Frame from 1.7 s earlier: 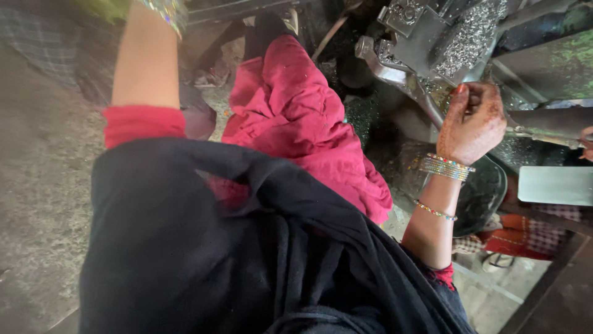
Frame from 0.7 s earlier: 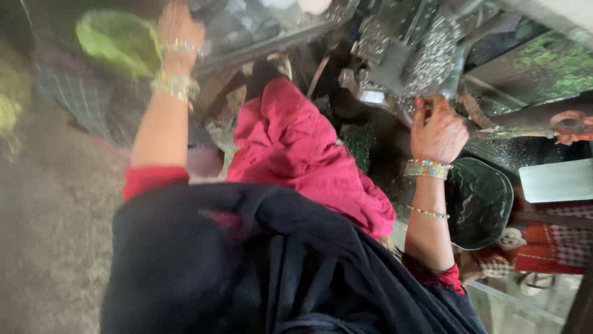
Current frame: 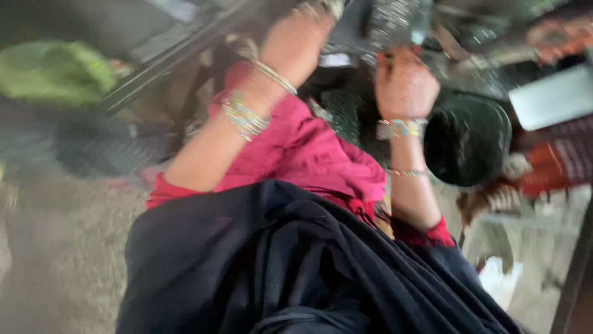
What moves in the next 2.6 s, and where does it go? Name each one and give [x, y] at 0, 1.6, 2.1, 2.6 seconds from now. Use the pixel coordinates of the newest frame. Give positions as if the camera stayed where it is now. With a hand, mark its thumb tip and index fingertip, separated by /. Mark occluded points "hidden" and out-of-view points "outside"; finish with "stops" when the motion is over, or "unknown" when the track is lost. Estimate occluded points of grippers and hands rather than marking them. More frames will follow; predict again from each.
bent metal lever handle: [354, 61] [355, 79] [355, 77] [358, 71]
left hand: [312, 40]/[320, 21] [349, 19]/[345, 22] unknown
right hand: [380, 56]/[394, 56] [360, 109]/[379, 96] [359, 106]/[376, 99] [369, 80]/[389, 64]

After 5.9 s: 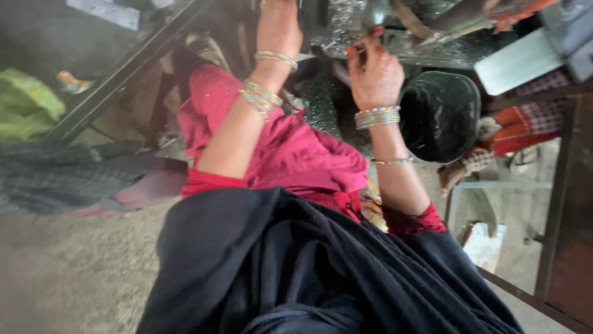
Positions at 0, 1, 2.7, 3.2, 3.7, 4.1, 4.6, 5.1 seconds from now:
bent metal lever handle: [324, 58] [319, 68] [318, 72] [316, 70] [322, 49] [322, 49] [330, 52] [324, 70]
left hand: [298, 8]/outside [304, 15]/[299, 15] outside outside [296, 30]/[303, 1] [301, 16]/[302, 3] [305, 20]/[302, 18] [301, 23]/[297, 14]
right hand: [348, 48]/[357, 45] [331, 91]/[347, 80] [324, 106]/[346, 93] [324, 101]/[341, 88] [350, 22]/outside [354, 27]/[366, 14] [345, 44]/[362, 32] [332, 95]/[351, 85]

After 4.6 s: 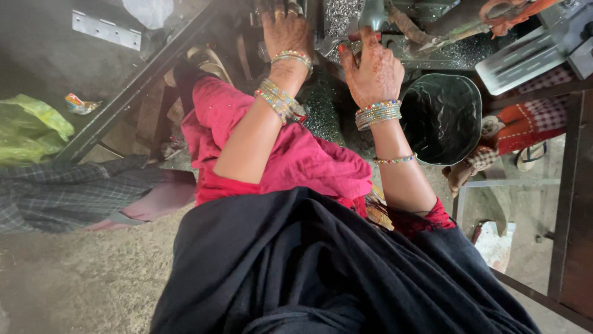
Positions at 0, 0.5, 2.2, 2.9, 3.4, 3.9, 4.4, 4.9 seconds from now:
bent metal lever handle: [329, 60] [324, 76] [322, 74] [318, 52] stops
shiny metal hinge: [107, 31] [107, 31] [107, 31] hidden hidden hidden hidden [258, 15]
right hand: [344, 51]/[360, 38] [333, 100]/[351, 89] [333, 102]/[348, 90] [360, 30]/[373, 13] [354, 31]/[364, 14] [345, 29]/[358, 11] [345, 28]/[356, 16] [345, 35]/[359, 29]

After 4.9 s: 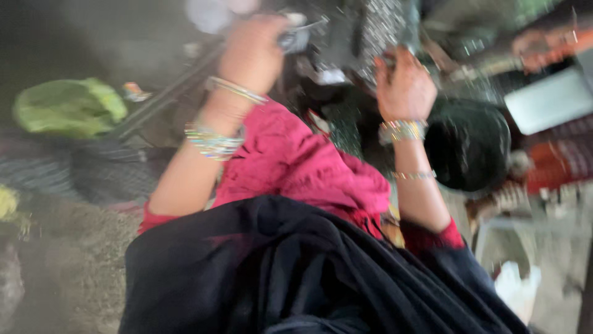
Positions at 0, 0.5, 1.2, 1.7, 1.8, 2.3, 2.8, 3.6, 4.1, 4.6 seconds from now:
bent metal lever handle: [352, 78] [353, 84] [348, 96] [346, 99] [345, 101] [346, 98] [343, 100] [348, 96] stops
shiny metal hinge: [298, 33] [328, 46] [332, 47] [334, 45] [333, 40] hidden hidden hidden hidden hidden
left hand: [277, 49]/[288, 34] [330, 73]/[330, 60] [335, 66]/[333, 51] [333, 58]/[332, 43] [330, 61]/[329, 49] [336, 52]/[333, 51] [336, 59]/[330, 62] [334, 50]/[332, 50] unknown
right hand: [378, 60]/[392, 55] [368, 82]/[384, 78] [361, 133]/[373, 122] [356, 132]/[374, 125] [352, 137]/[368, 135] [354, 138]/[371, 135] [352, 139]/[368, 134] [358, 126]/[374, 124] stops

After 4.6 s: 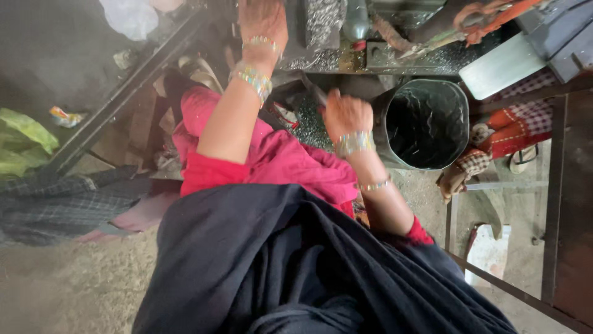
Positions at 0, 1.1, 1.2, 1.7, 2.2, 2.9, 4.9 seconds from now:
bent metal lever handle: [304, 78] [310, 77] [312, 75] [303, 84] [303, 86] [304, 88] [305, 61]
left hand: [278, 7]/[277, 6] [285, 51]/[281, 43] [290, 43]/[283, 38] [280, 31]/[278, 20] [281, 44]/[278, 26] [285, 42]/[282, 32] unknown
right hand: [321, 110]/[336, 104] [317, 93]/[333, 83] [318, 96]/[334, 85] [329, 113]/[336, 109] [320, 119]/[335, 109] [320, 123]/[334, 119] [371, 47]/[371, 49]

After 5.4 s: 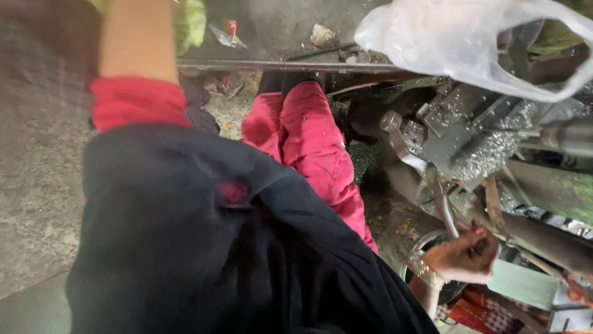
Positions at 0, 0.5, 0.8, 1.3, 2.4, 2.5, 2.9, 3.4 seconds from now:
bent metal lever handle: [432, 173] [432, 173] [432, 173] [432, 173] [432, 173] [432, 173] [432, 173] [414, 176]
steel hinge plate: hidden hidden hidden hidden outside [321, 10] [445, 115] [428, 120]
right hand: [489, 228]/[480, 225] [470, 210]/[465, 213] [464, 210]/[464, 210] [463, 211]/[461, 212] [454, 206]/[454, 209] [453, 206]/[453, 207] [440, 218]/[448, 220] [422, 195]/[416, 200]

